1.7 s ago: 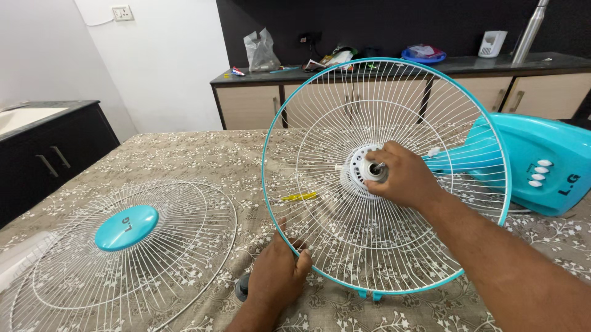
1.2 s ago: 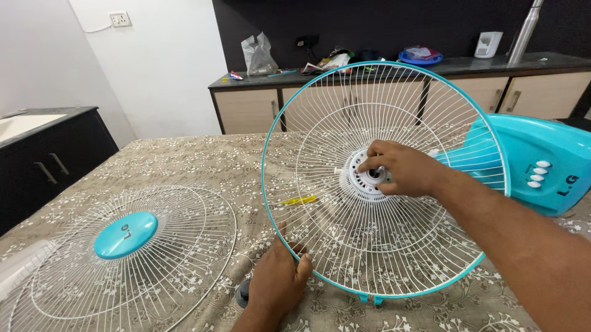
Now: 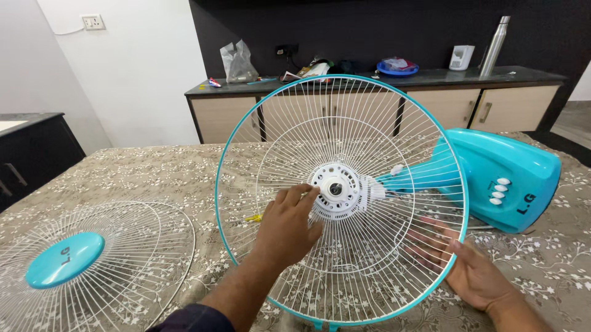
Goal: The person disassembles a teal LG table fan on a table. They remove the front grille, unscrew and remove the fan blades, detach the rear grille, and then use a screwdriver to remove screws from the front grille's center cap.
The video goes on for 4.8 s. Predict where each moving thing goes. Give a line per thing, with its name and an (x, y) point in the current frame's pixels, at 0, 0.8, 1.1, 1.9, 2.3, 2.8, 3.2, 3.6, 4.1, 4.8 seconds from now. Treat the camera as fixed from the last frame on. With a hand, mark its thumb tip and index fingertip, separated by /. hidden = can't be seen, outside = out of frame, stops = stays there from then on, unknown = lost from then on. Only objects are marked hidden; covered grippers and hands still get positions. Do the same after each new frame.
left hand: (320, 223)/(315, 189) (315, 195)/(348, 176) (318, 193)/(345, 176) (346, 204)/(323, 198) (332, 217)/(326, 179) (303, 227)/(301, 219) (232, 227)/(202, 201) (243, 235)/(230, 202) (242, 240)/(232, 203) (241, 242)/(234, 207)
right hand: (452, 236)/(424, 224) (433, 245)/(408, 231) (428, 249)/(409, 231) (428, 247)/(412, 229) (428, 247)/(412, 230) (451, 220)/(458, 209) (375, 220)/(390, 200) (327, 209)/(346, 175) (325, 206)/(338, 178) (331, 208)/(336, 181)

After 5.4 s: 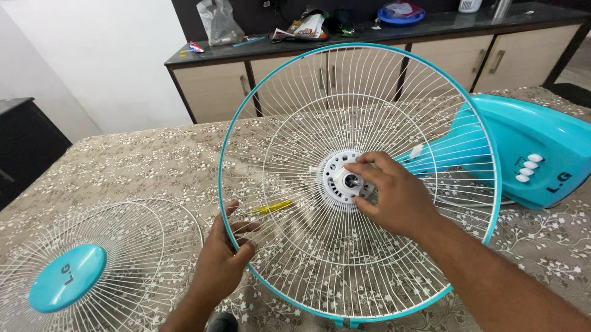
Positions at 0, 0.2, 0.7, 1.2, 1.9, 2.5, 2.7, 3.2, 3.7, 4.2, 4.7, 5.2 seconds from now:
left hand: (252, 242)/(235, 202) (251, 243)/(235, 202) (251, 239)/(233, 201) (250, 235)/(234, 198) (254, 235)/(237, 201) (257, 237)/(229, 209) (270, 257)/(219, 235) (286, 285)/(237, 250) stops
right hand: (355, 202)/(350, 168) (352, 204)/(352, 165) (352, 197)/(353, 164) (353, 192)/(346, 159) (333, 189)/(358, 162) (358, 190)/(339, 163) (340, 194)/(358, 159) (335, 191)/(355, 167) (357, 192)/(346, 159) (333, 184)/(352, 163) (350, 194)/(343, 166) (344, 194)/(357, 162)

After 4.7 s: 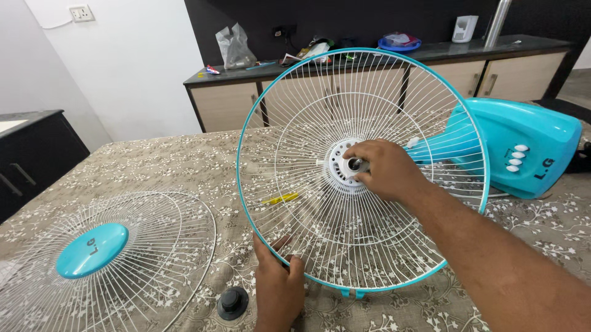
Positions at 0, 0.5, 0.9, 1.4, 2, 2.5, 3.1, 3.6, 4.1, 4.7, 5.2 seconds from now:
left hand: (295, 258)/(252, 227) (296, 258)/(252, 228) (296, 257)/(252, 228) (295, 258)/(252, 227) (292, 261)/(253, 228) (296, 275)/(250, 244) (300, 315)/(286, 263) (300, 315)/(286, 262) (303, 318)/(286, 262) (303, 320)/(286, 262) (307, 317)/(289, 261)
right hand: (353, 183)/(348, 158) (348, 183)/(360, 155) (353, 184)/(352, 148) (352, 183)/(349, 153) (350, 181)/(349, 156) (342, 177)/(353, 159) (355, 185)/(350, 163) (341, 180)/(363, 160) (345, 186)/(357, 154) (349, 184)/(352, 160) (336, 186)/(352, 156)

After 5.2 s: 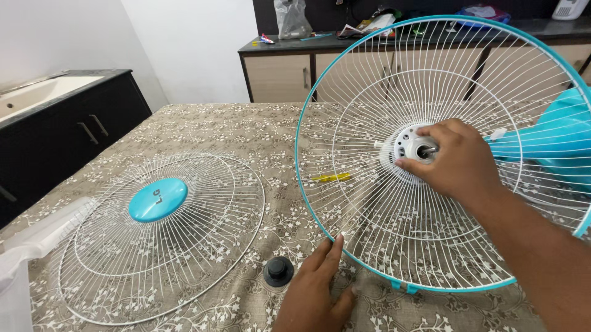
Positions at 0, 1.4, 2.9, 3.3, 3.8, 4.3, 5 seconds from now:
left hand: (354, 295)/(339, 238) (350, 294)/(337, 238) (348, 292)/(335, 236) (338, 293)/(327, 239) (339, 296)/(326, 238) (350, 299)/(331, 238) (352, 297)/(334, 236)
right hand: (399, 169)/(421, 137) (404, 158)/(426, 137) (407, 172)/(421, 137) (410, 170)/(415, 139) (417, 175)/(415, 140) (421, 174)/(412, 149) (417, 176)/(408, 151)

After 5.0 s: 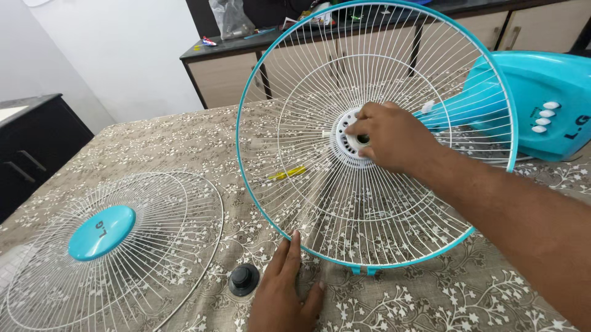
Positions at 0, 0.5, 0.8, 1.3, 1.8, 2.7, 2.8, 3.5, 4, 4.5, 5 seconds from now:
white wire fan grille with teal rim: (363, 136) (364, 136) (365, 135) (361, 137) (363, 140) (363, 137) (363, 137) (367, 145) (364, 152) stops
white plastic ring nut: (362, 138) (362, 138) (361, 137) (359, 139) (361, 144) (358, 139) (358, 138) (361, 151) (378, 171) (561, 151) (520, 243)
left hand: (320, 286)/(293, 230) (318, 285)/(295, 228) (316, 287)/(294, 228) (313, 286)/(291, 229) (314, 288)/(294, 229) (315, 285)/(292, 228) (315, 283)/(292, 227) (328, 288)/(291, 224) (335, 293)/(302, 261) (335, 290)/(288, 235) (315, 266)/(269, 233)
right hand: (363, 156)/(351, 133) (347, 162)/(361, 128) (357, 159)/(353, 139) (350, 163)/(362, 131) (360, 171)/(342, 131) (350, 161)/(367, 130) (352, 160)/(363, 130) (371, 175)/(354, 155) (381, 183)/(377, 171) (516, 142)/(536, 146) (545, 190)/(502, 196)

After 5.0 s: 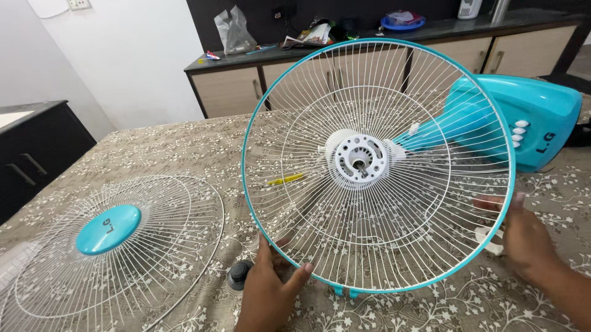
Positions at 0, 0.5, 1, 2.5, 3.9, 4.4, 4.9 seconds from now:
white wire fan grille with teal rim: (360, 160) (360, 160) (365, 159) (193, 181) (226, 165) stops
left hand: (312, 262)/(269, 232) (298, 260)/(271, 228) (287, 253)/(270, 220) (142, 238)/(143, 241) (308, 256)/(296, 230) (347, 269)/(340, 253) (355, 235)/(353, 230)
right hand: (517, 197)/(482, 203) (487, 194)/(467, 193) (485, 218)/(476, 204) (371, 251)/(373, 218) (374, 247)/(380, 231) (376, 249)/(382, 233) (374, 248)/(378, 228)

